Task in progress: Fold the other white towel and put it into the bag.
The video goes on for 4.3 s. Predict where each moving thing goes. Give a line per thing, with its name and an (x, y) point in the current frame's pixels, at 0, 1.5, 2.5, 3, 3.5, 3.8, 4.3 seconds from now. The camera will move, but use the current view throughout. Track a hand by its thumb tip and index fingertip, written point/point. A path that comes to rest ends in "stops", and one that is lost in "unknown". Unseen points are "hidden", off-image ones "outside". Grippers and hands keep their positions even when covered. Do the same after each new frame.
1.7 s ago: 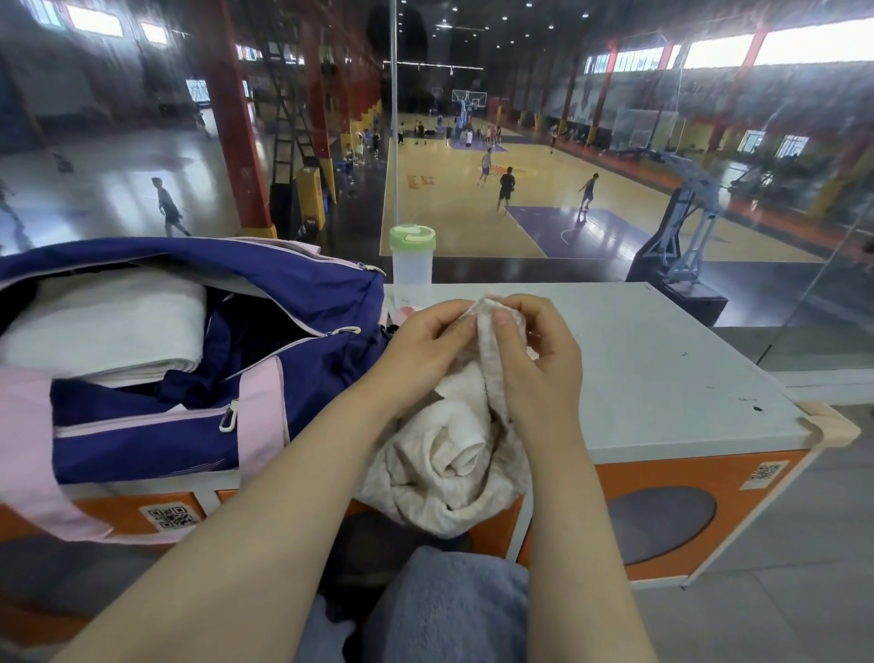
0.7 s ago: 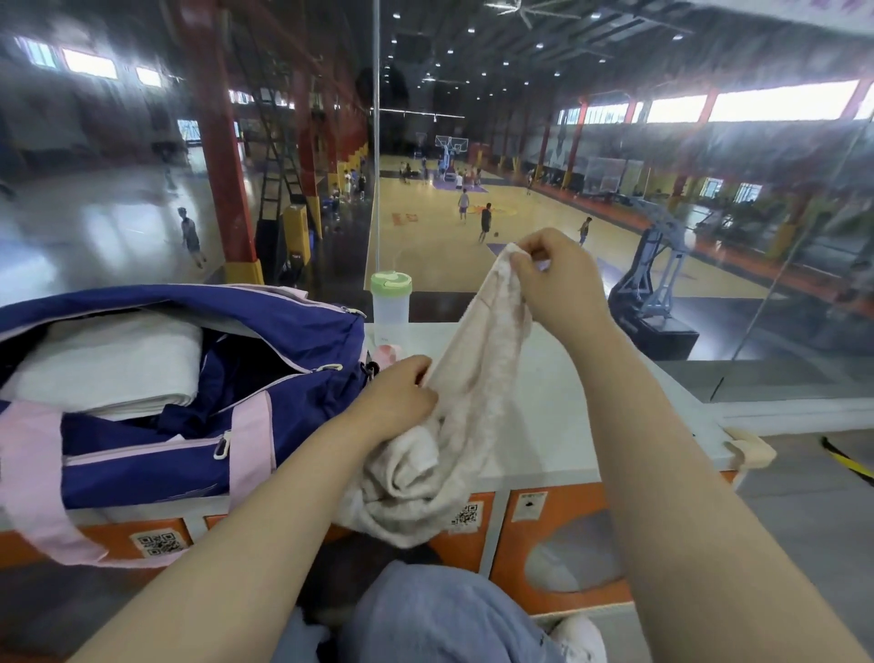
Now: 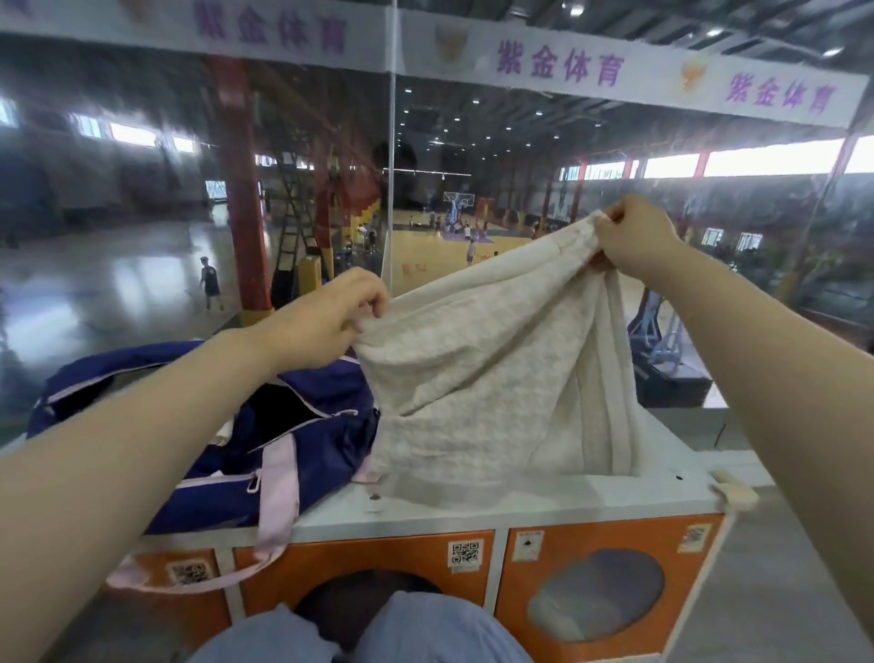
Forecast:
off-white patterned towel: (503, 366) (473, 318) (500, 419) (496, 428) (503, 448) (506, 449) (513, 448)
left hand: (355, 326)/(383, 319) (320, 189)/(326, 181) (394, 316)/(400, 316) (392, 365)/(397, 366) (406, 486)/(416, 486) (447, 446)/(428, 464) (479, 464)/(472, 433)
right hand: (598, 217)/(593, 227) (635, 194)/(634, 196) (607, 325)/(602, 317) (603, 380)/(603, 376) (625, 471)/(609, 466) (602, 453)/(621, 459) (597, 450)/(606, 443)

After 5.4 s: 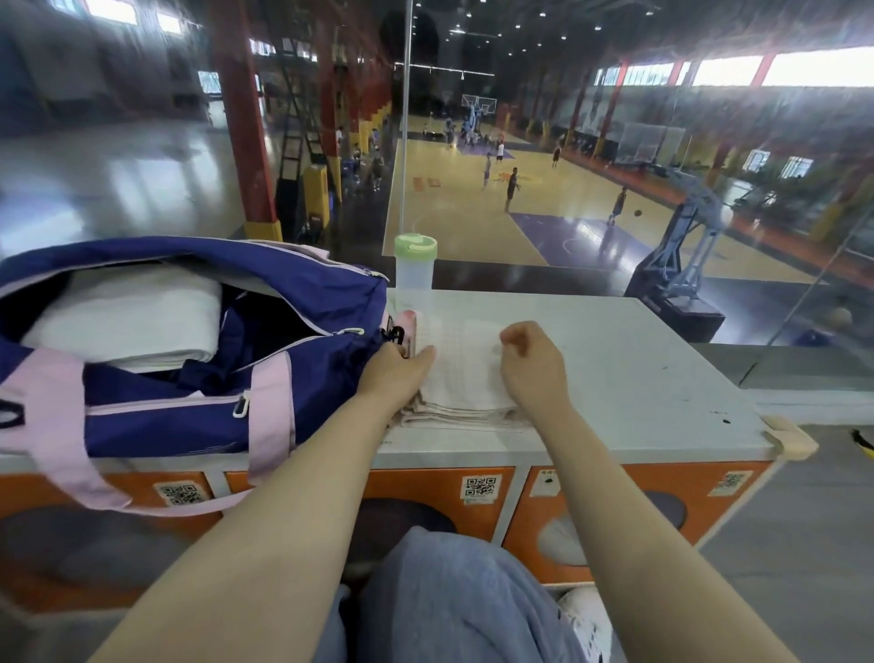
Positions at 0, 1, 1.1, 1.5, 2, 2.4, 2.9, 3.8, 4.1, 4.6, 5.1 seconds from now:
off-white patterned towel: (462, 369) (465, 363) (446, 355) (241, 332) (181, 346) (219, 360) (227, 358) (234, 366) (232, 366) stops
blue duffel bag with pink straps: (191, 358) (191, 358) (191, 358) (191, 358) (191, 358) (194, 358) (195, 354) (205, 362) stops
left hand: (434, 346)/(414, 363) (428, 351)/(398, 306) (403, 322)/(368, 291) (188, 297)/(162, 255) (138, 340)/(78, 279) (211, 314)/(219, 291) (211, 322)/(231, 299) (223, 331)/(235, 309) stops
right hand: (515, 348)/(504, 335) (494, 359)/(516, 333) (477, 346)/(501, 317) (300, 308)/(327, 273) (235, 324)/(269, 305) (284, 302)/(269, 250) (291, 243)/(282, 224) (289, 296)/(281, 272) (283, 285)/(283, 270) (285, 280)/(286, 273) (270, 256)/(282, 250)

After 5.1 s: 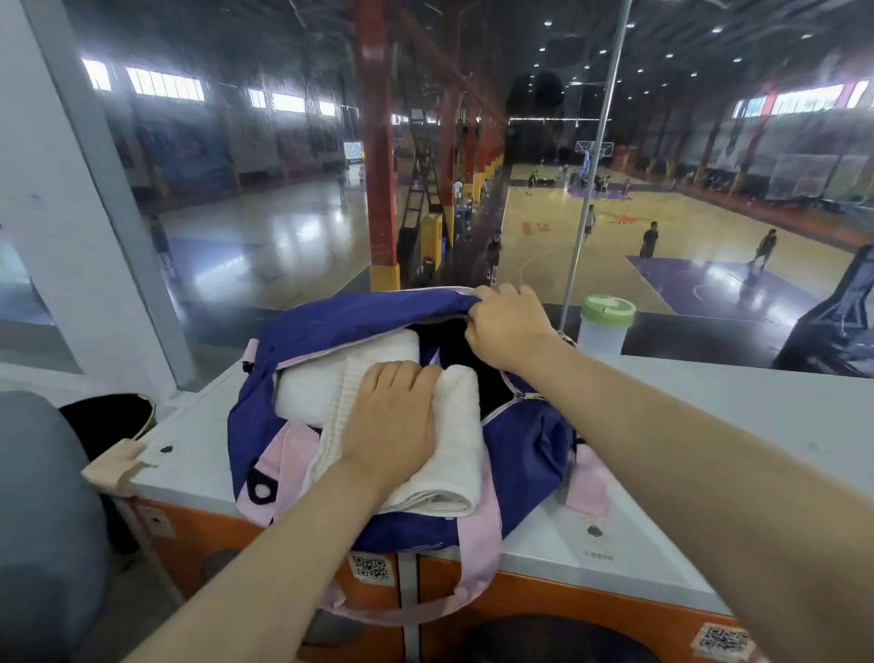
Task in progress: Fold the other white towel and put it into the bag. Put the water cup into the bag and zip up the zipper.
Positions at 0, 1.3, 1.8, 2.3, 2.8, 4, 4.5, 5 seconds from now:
off-white patterned towel: (440, 444) (416, 353) (419, 359) (724, 455) stops
blue duffel bag with pink straps: (400, 424) (411, 424) (409, 428) (403, 412) (472, 438) (648, 480) (668, 485) (673, 482)
clear water cup with green lid: (604, 331) (604, 331) (604, 331) (604, 331) (604, 331) (636, 266) (644, 315) (670, 316)
left hand: (420, 399)/(431, 378) (340, 408)/(343, 392) (320, 433)/(330, 410) (283, 390)/(261, 387) (371, 346)/(358, 300) (677, 414)/(646, 375) (678, 381)/(681, 384) (698, 396)/(699, 392)
right hand: (467, 319)/(473, 311) (426, 416)/(409, 357) (430, 392)/(445, 344) (485, 365)/(546, 383) (589, 418)/(644, 445) (647, 213)/(662, 214) (637, 312)/(648, 263) (674, 325)/(645, 275)

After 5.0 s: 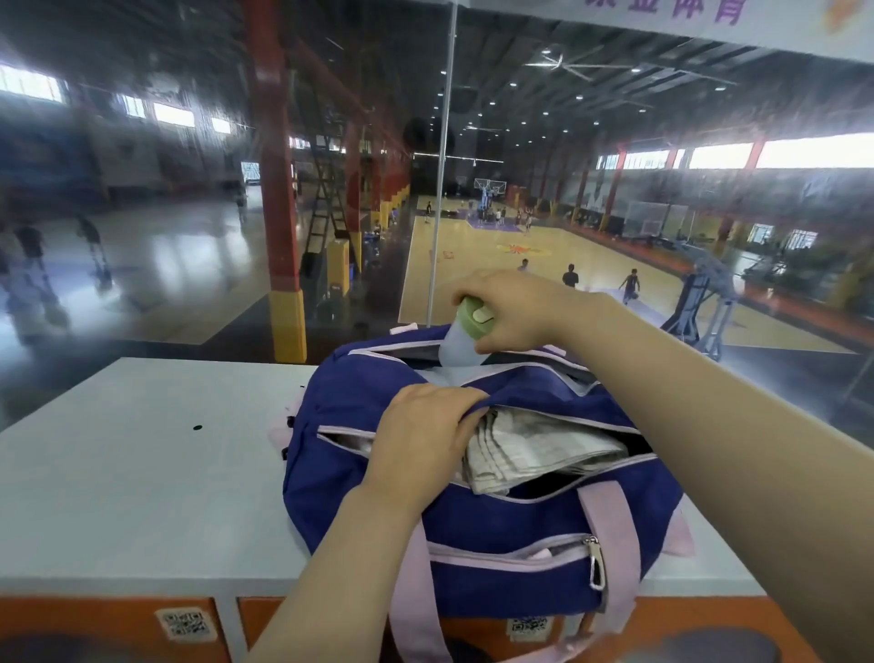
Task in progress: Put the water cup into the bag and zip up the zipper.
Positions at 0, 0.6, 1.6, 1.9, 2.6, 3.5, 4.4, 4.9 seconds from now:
blue duffel bag with pink straps: (478, 485) (466, 483) (471, 482) (472, 485) (459, 479) (466, 483) (459, 482) (455, 482)
clear water cup with green lid: (464, 338) (445, 360) (462, 350) (462, 350) (475, 337) (475, 353) stops
left hand: (484, 406)/(490, 402) (485, 396)/(490, 395) (494, 401)/(485, 428) (490, 395)/(470, 430) (497, 373)/(496, 333) (598, 388)/(606, 364) (538, 368)/(559, 352) (578, 376)/(579, 373)
right hand: (476, 345)/(455, 303) (443, 374)/(443, 340) (503, 333)/(496, 325) (487, 306)/(491, 324) (607, 373)/(603, 391) (605, 368)/(603, 386) (596, 388)/(592, 387) (591, 376)/(585, 380)

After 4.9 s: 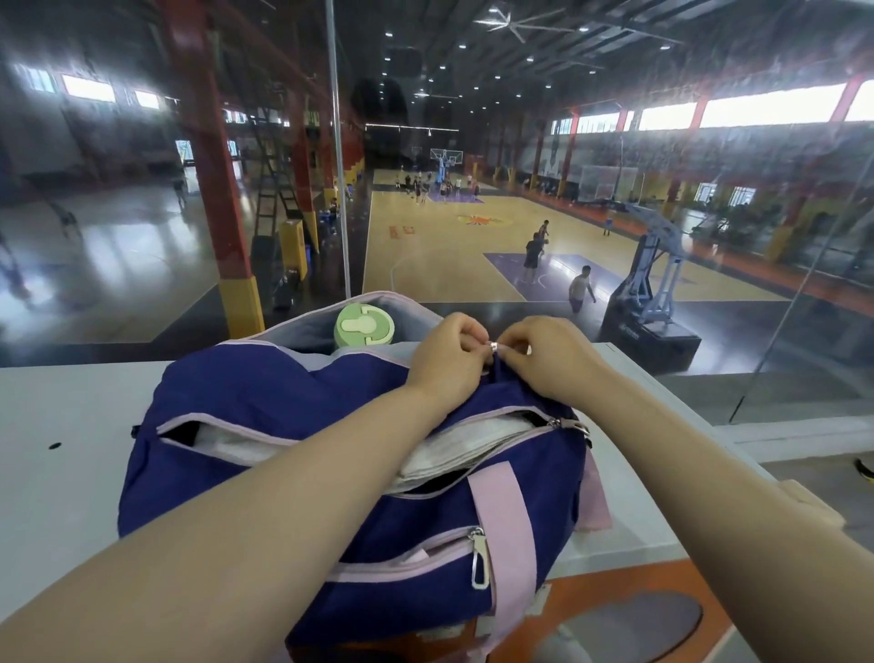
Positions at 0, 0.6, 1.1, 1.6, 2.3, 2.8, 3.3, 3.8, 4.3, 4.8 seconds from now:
off-white patterned towel: (457, 448) (457, 448) (457, 448) (457, 448) (457, 448) (457, 448) (457, 448) (457, 448) (371, 458) (289, 459)
blue duffel bag with pink straps: (362, 476) (366, 484) (382, 483) (384, 477) (374, 481) (370, 482) (387, 465) (377, 470) (374, 467) (367, 465)
left hand: (487, 347)/(485, 343) (489, 354)/(486, 344) (406, 332)/(406, 335) (389, 322)/(388, 322) (351, 309)/(364, 310) (322, 314)/(323, 305) (206, 306)/(212, 296) (213, 294)/(221, 297) (214, 345)/(227, 357) (220, 336)/(230, 352)
right hand: (500, 346)/(495, 351) (489, 352)/(494, 366) (507, 351)/(519, 363) (508, 356)/(517, 366) (406, 327)/(399, 333) (404, 324)/(401, 328) (450, 321)/(447, 332) (425, 318)/(423, 303) (353, 395)/(356, 380) (444, 362)/(435, 323)

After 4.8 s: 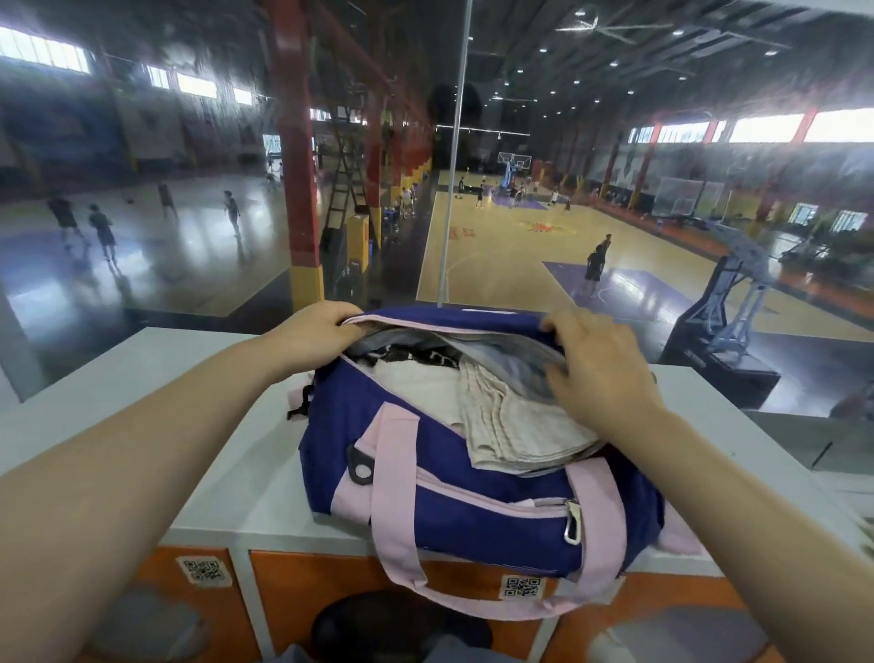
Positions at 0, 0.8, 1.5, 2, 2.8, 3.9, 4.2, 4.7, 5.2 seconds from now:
off-white patterned towel: (519, 427) (519, 427) (519, 427) (519, 427) (519, 427) (519, 427) (519, 427) (519, 457) (513, 421)
blue duffel bag with pink straps: (478, 444) (470, 439) (455, 442) (457, 444) (462, 441) (495, 459) (498, 457) (478, 457) (468, 436)
left hand: (370, 324)/(374, 337) (565, 414)/(556, 403) (569, 403)/(559, 406) (550, 387)/(539, 402) (527, 373)/(520, 391) (367, 345)/(359, 352) (326, 345)/(323, 354) (546, 460)/(536, 418) (498, 456)/(526, 424)
right hand: (551, 367)/(546, 332) (608, 395)/(595, 389) (584, 400)/(584, 370) (575, 388)/(584, 402) (576, 394)/(572, 382) (414, 344)/(410, 321) (435, 343)/(425, 331) (544, 371)/(526, 343) (587, 397)/(609, 384)

